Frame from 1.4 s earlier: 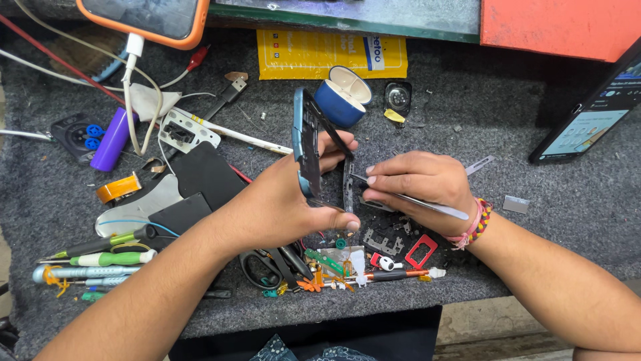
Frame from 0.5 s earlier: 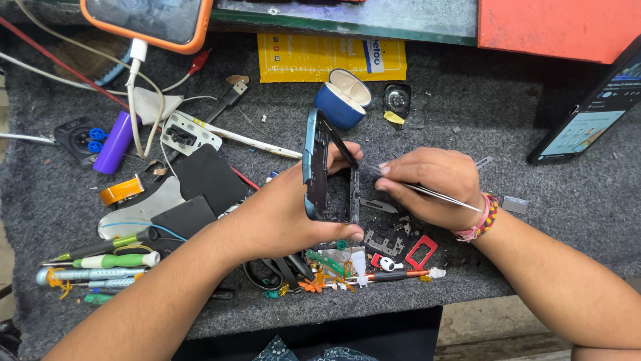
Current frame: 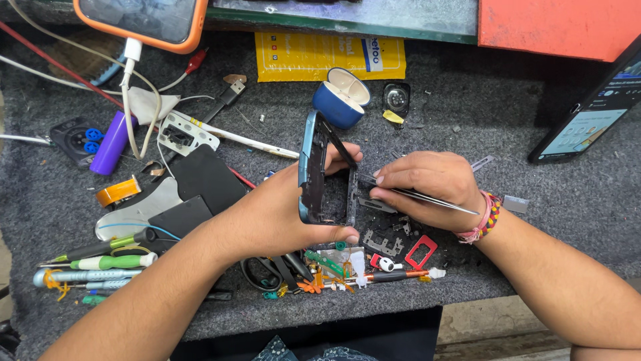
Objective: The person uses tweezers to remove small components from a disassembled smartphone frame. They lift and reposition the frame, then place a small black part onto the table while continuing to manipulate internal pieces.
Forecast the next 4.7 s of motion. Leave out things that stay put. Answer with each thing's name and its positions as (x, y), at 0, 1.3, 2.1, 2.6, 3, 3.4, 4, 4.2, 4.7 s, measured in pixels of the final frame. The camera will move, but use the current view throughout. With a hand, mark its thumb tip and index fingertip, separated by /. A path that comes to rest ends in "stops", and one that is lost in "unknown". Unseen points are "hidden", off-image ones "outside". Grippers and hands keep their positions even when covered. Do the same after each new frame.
smartphone frame: (329, 172) (338, 183) (333, 175) (317, 158) (336, 183) (336, 179) (338, 196) (338, 193) (333, 174)
metal tweezers: (419, 197) (415, 209) (412, 198) (410, 205) (425, 183) (419, 190) (430, 188) (433, 200) (399, 197)
right hand: (375, 195)/(382, 183) (373, 208)/(375, 193) (371, 194)/(377, 184) (377, 198)/(375, 189) (378, 186)/(388, 177) (376, 191)/(383, 181) (383, 191)/(390, 183) (393, 181)/(386, 175) (382, 197)/(362, 181)

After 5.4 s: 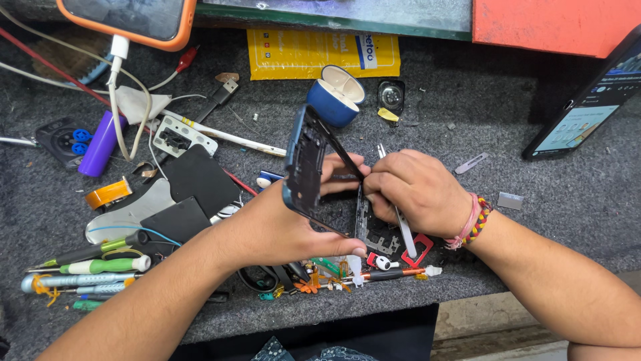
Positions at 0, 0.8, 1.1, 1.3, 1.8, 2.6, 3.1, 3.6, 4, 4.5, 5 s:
smartphone frame: (325, 176) (312, 169) (331, 182) (335, 199) (325, 188) (315, 171) (324, 171) (321, 174) (313, 182) (335, 213) (346, 228)
metal tweezers: (398, 203) (404, 188) (415, 177) (423, 176) (471, 168) (443, 185) (438, 166) (475, 159) (425, 185) (425, 176) (428, 175)
left hand: (358, 255)/(363, 163) (364, 239)/(359, 148) (362, 248)/(362, 165) (362, 250)/(363, 165) (364, 242)/(362, 152) (342, 278)/(376, 221) (337, 219)/(352, 162) (328, 218)/(333, 147) (323, 230)/(319, 145) (317, 199)/(349, 152) (347, 199)/(357, 156)
right hand: (372, 200)/(369, 188) (378, 178)/(383, 167) (388, 151)/(393, 149) (395, 146)/(391, 141) (437, 136)/(422, 131) (403, 176)/(394, 167) (410, 153)/(400, 140) (498, 131)/(450, 152) (394, 183)/(408, 178) (393, 172)/(398, 164) (390, 171)/(399, 160)

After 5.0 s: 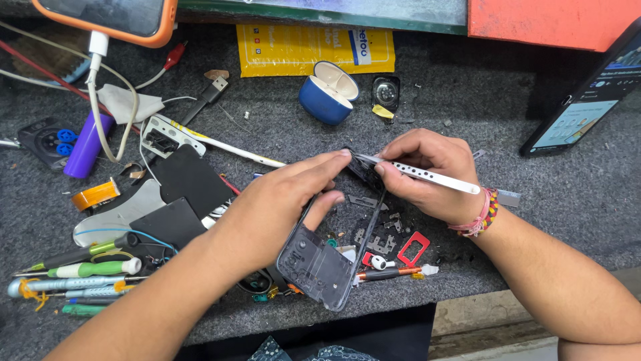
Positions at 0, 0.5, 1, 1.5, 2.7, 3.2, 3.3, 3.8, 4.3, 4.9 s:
smartphone frame: (335, 229) (342, 233) (343, 234) (348, 236) (348, 235) (326, 233) (323, 233) (327, 235) (320, 228) (322, 225)
metal tweezers: (419, 173) (405, 191) (405, 183) (400, 195) (403, 177) (422, 170) (427, 170) (417, 186) stops
left hand: (336, 199)/(346, 156) (331, 204)/(337, 165) (332, 204)/(337, 164) (333, 206)/(338, 165) (333, 201)/(337, 160) (314, 196)/(330, 164) (309, 200)/(328, 167) (314, 207)/(327, 166) (278, 198)/(318, 164) (326, 199)/(328, 170)
right hand: (381, 169)/(389, 159) (372, 179)/(379, 170) (372, 175)/(381, 166) (368, 179)/(377, 173) (367, 168)/(375, 159) (389, 160)/(394, 151) (392, 159)/(400, 152) (378, 176)/(388, 167) (376, 176)/(387, 169) (380, 181)/(385, 174)

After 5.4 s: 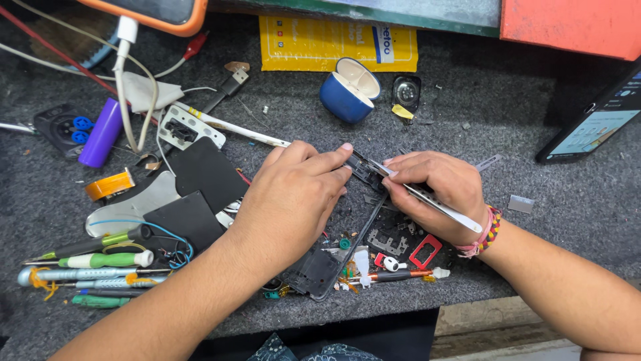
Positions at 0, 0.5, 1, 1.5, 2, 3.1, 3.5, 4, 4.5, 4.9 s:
smartphone frame: (335, 225) (334, 225) (323, 217) (327, 220) (326, 220) (350, 210) (368, 182) (357, 183) (383, 175) (385, 181)
metal tweezers: (424, 196) (443, 181) (440, 190) (437, 191) (439, 191) (455, 176) (472, 168) (464, 181) (433, 205) (411, 218)
left hand: (342, 196)/(347, 171) (326, 196)/(350, 167) (347, 197)/(348, 157) (363, 241)/(348, 160) (352, 208)/(339, 154) (329, 199)/(324, 185) (338, 170)/(337, 158) (296, 228)/(331, 171) (327, 210)/(340, 173) (327, 210)/(340, 173)
right hand: (387, 185)/(397, 179) (404, 180)/(414, 173) (400, 187)/(409, 176) (396, 190)/(402, 180) (397, 190)/(403, 183) (410, 180)/(421, 162) (427, 162)/(440, 147) (420, 186)/(425, 169) (396, 212)/(400, 202) (374, 229)/(378, 219)

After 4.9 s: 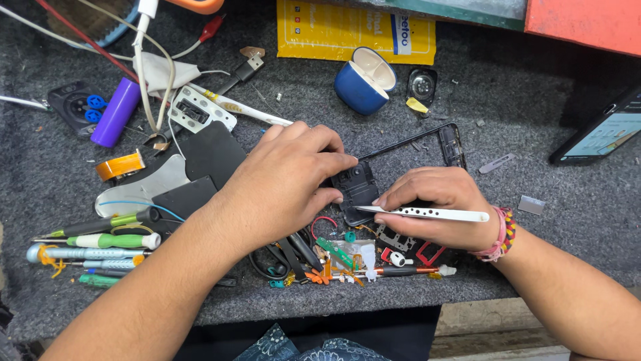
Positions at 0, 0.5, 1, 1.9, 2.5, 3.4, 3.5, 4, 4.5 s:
metal tweezers: (423, 213) (429, 200) (435, 187) (454, 196) (448, 197) (449, 193) (453, 190) (439, 188) (403, 197)
left hand: (338, 202)/(353, 165) (338, 202)/(353, 163) (339, 202)/(354, 163) (340, 201)/(354, 164) (341, 200)/(354, 164) (341, 202)/(355, 158) (340, 203)/(356, 153) (335, 198)/(352, 161) (335, 196)/(350, 165)
right hand: (384, 222)/(389, 213) (388, 206)/(394, 196) (393, 187)/(404, 183) (409, 209)/(419, 203) (404, 208)/(414, 200) (405, 202)/(413, 194) (408, 198)/(417, 189) (407, 198)/(411, 179) (382, 209)/(377, 189)

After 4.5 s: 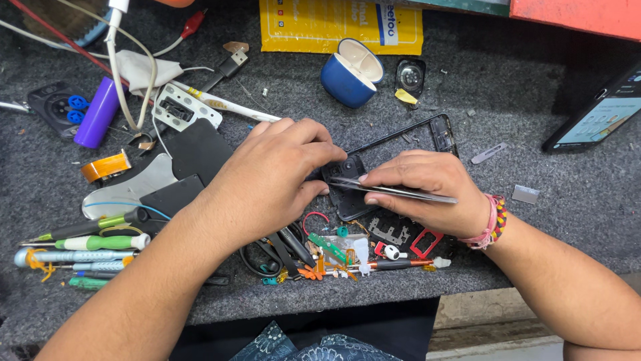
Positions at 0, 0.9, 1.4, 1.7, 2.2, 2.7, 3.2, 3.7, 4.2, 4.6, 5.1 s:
smartphone frame: (391, 167) (392, 165) (392, 165) (392, 166) (380, 151) (376, 145) (337, 154) stops
metal tweezers: (393, 191) (415, 185) (428, 178) (428, 173) (459, 155) (395, 224) (445, 166) (447, 152) (474, 126) (480, 131) (443, 169)
small black and grey phone module: (391, 228) (391, 228) (391, 228) (391, 228) (391, 228) (394, 217) (397, 207) (401, 196) (382, 190) (388, 199) (370, 185)
left hand: (324, 191)/(338, 160) (332, 177)/(332, 169) (335, 194)/(337, 173) (334, 204)/(324, 205) (321, 163)/(315, 154) (315, 151)/(320, 115) (258, 96)/(265, 68) (377, 219)/(385, 190) (360, 203)/(360, 194) (359, 202)/(364, 190) (358, 178)/(347, 153)
right hand: (372, 203)/(366, 183) (392, 194)/(391, 176) (401, 183)/(401, 164) (402, 177)/(405, 158) (442, 155)/(432, 141) (391, 253)/(378, 238) (410, 195)/(430, 187) (407, 176)/(430, 161) (433, 135)/(450, 124) (434, 143)/(455, 135) (406, 189)/(420, 180)

